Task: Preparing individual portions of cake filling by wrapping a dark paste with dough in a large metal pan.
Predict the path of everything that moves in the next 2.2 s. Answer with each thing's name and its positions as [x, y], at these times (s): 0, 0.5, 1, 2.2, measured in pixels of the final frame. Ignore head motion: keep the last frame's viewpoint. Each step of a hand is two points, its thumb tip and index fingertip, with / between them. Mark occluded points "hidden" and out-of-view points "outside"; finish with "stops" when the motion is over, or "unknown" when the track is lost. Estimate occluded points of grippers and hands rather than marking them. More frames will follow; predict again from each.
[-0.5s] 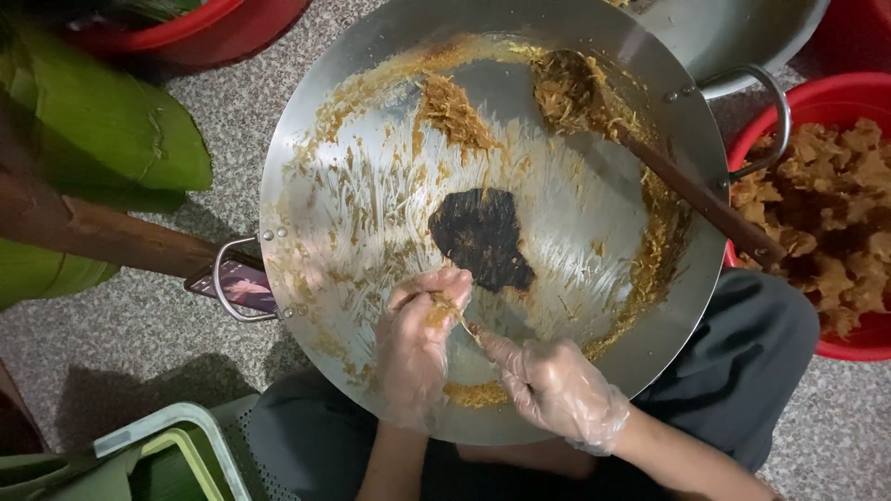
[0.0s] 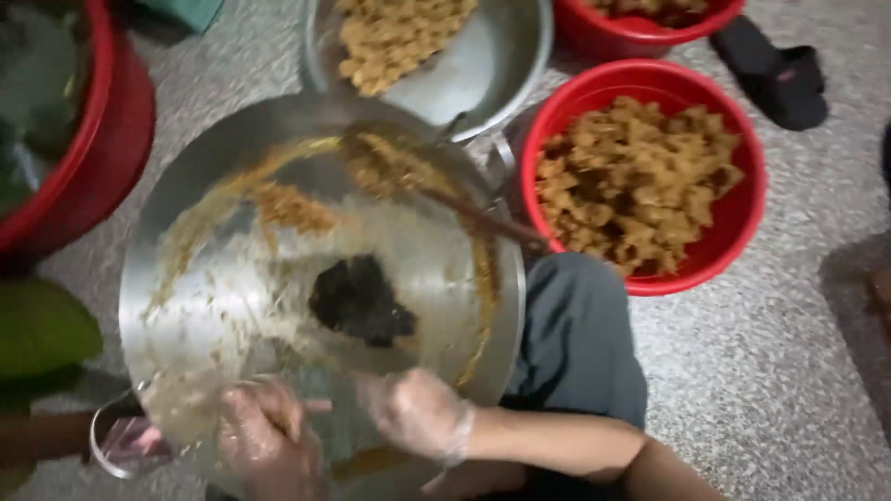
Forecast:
small metal spoon: [355, 380] [377, 334] [396, 297] [365, 204]
left hand: [235, 393]/[272, 411] [674, 123]/[717, 110] [127, 449]/[184, 341] [157, 423]/[201, 374]
right hand: [374, 407]/[355, 381] [398, 392]/[412, 383] [408, 323]/[421, 328] [409, 212]/[413, 225]

